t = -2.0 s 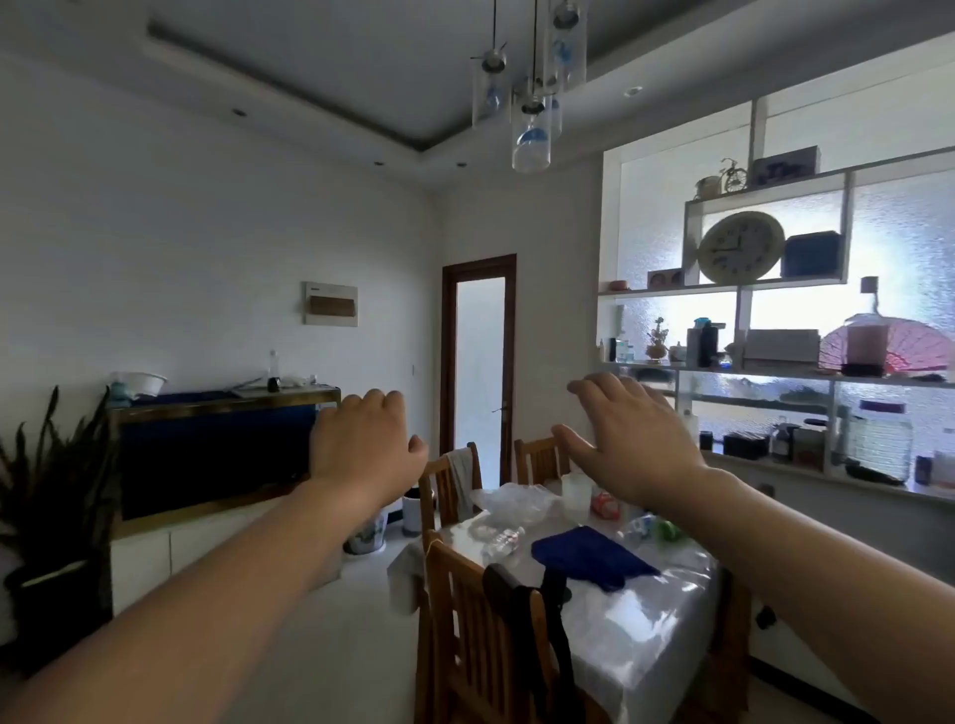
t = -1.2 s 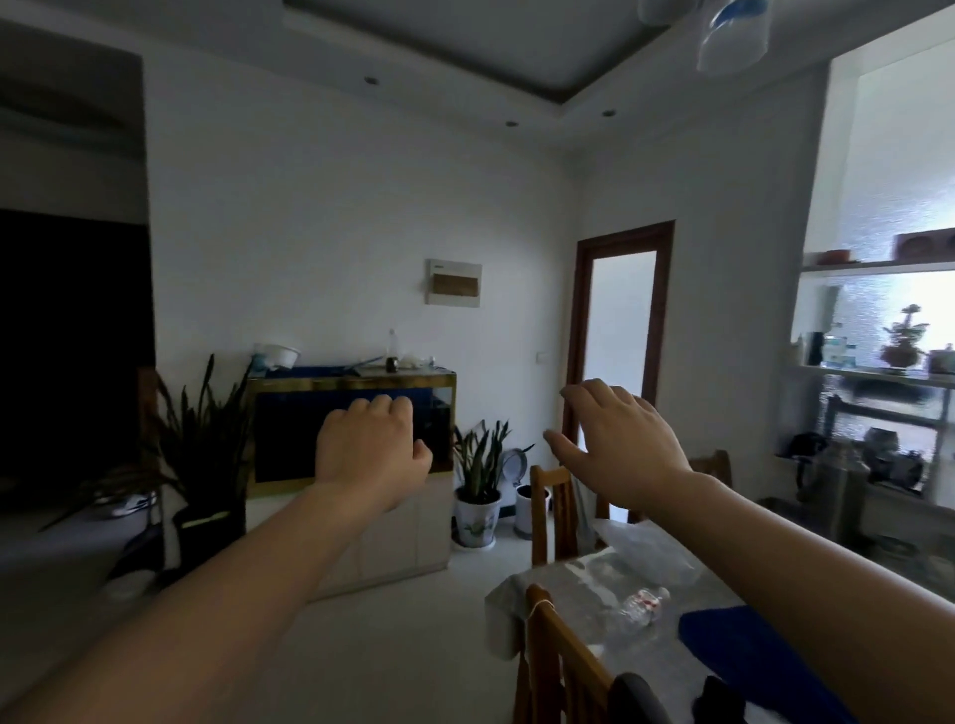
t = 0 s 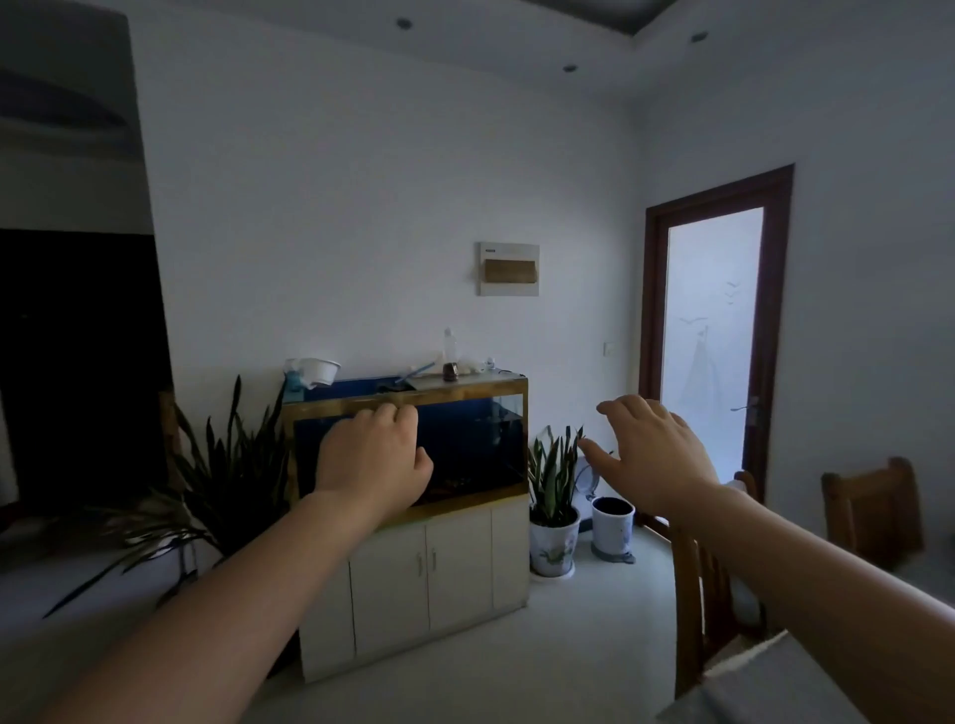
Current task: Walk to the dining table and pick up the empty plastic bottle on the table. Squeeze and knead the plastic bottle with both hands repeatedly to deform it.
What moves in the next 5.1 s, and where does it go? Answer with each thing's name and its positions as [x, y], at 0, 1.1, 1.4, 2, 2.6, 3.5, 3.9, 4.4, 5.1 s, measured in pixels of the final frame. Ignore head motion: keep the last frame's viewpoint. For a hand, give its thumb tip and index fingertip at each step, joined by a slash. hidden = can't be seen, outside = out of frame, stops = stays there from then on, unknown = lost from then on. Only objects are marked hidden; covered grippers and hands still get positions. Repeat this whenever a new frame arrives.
clear plastic bottle with red-and-white label: outside outside outside outside outside [944, 579] [920, 533] [911, 530] [897, 542]
left hand: [426, 433]/[412, 416] [644, 398]/[644, 391] [717, 424]/[722, 415] [892, 545]/[902, 540] [932, 705]/[923, 707] [928, 547]/[951, 564] [909, 500]/[924, 517] [903, 503]/[914, 512] [896, 513]/[912, 531]
right hand: [580, 436]/[597, 405] [722, 422]/[752, 410] [792, 465]/[840, 458] [937, 590]/outside outside [878, 570]/[902, 578] [867, 529]/[884, 539] [856, 524]/[879, 534] [901, 509]/[908, 525]

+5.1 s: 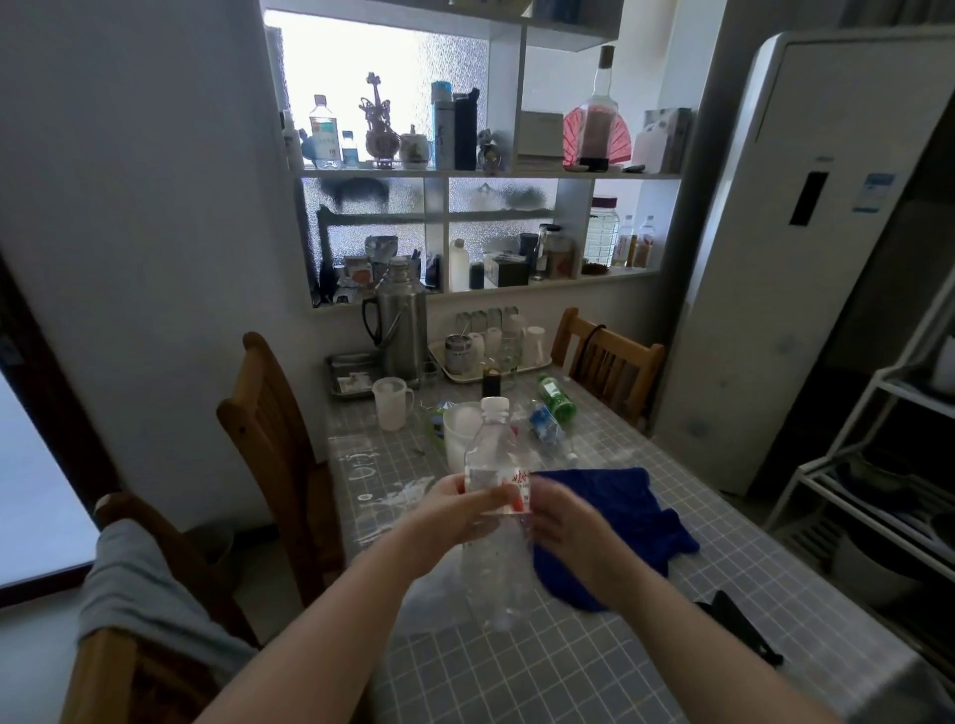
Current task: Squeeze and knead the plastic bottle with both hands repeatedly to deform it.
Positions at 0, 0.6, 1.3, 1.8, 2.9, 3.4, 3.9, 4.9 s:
clear plastic bottle with red-and-white label: [497, 515] [538, 563] [529, 504] [522, 503] [510, 497] [497, 503] [523, 536] [490, 564]
left hand: [526, 496]/[520, 495] [553, 543]/[552, 529] [546, 494]/[544, 488] [533, 489]/[528, 484] [518, 459]/[518, 471] [505, 464]/[502, 467] [542, 493]/[535, 487] [501, 511]/[497, 519]
right hand: [517, 481]/[506, 488] [548, 421]/[536, 428] [519, 560]/[507, 539] [520, 549]/[506, 540] [506, 575]/[502, 568] [491, 583]/[482, 564] [544, 410]/[518, 404] [475, 446]/[476, 438]

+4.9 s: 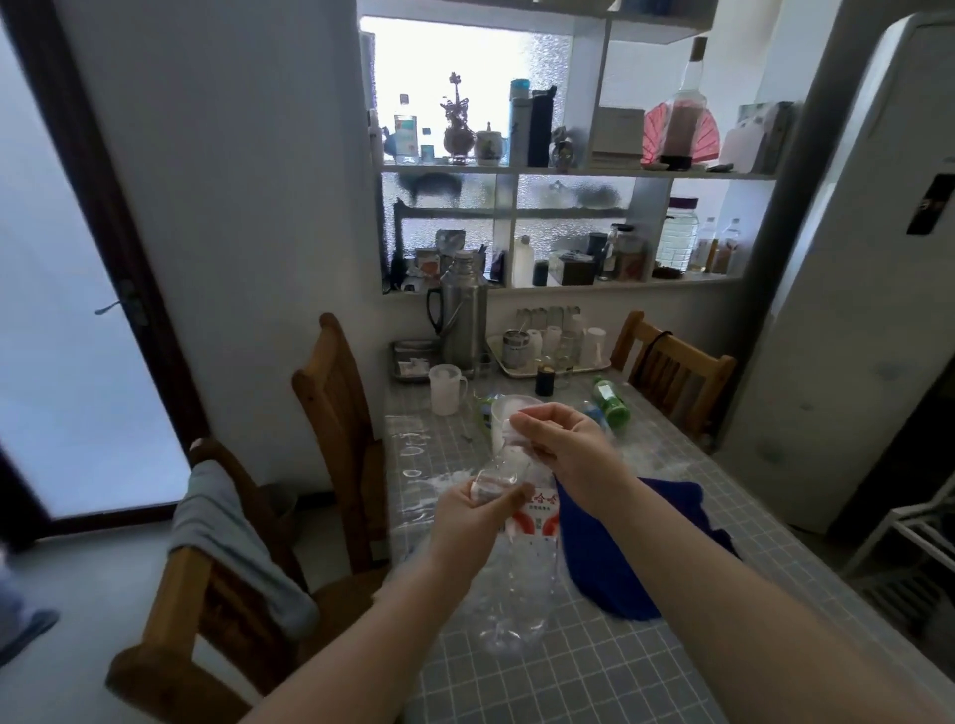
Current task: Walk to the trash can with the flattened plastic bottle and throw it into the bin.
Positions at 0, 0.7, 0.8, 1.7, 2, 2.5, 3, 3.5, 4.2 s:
clear plastic bottle with red-and-white label: [515, 540] [103, 526] outside outside outside outside outside outside outside
left hand: [531, 492]/[526, 499] [76, 480]/[88, 476] outside/[3, 499] outside outside outside outside outside outside
right hand: [512, 426]/[515, 420] [124, 606]/[118, 601] [25, 628]/[17, 627] outside outside outside outside outside outside

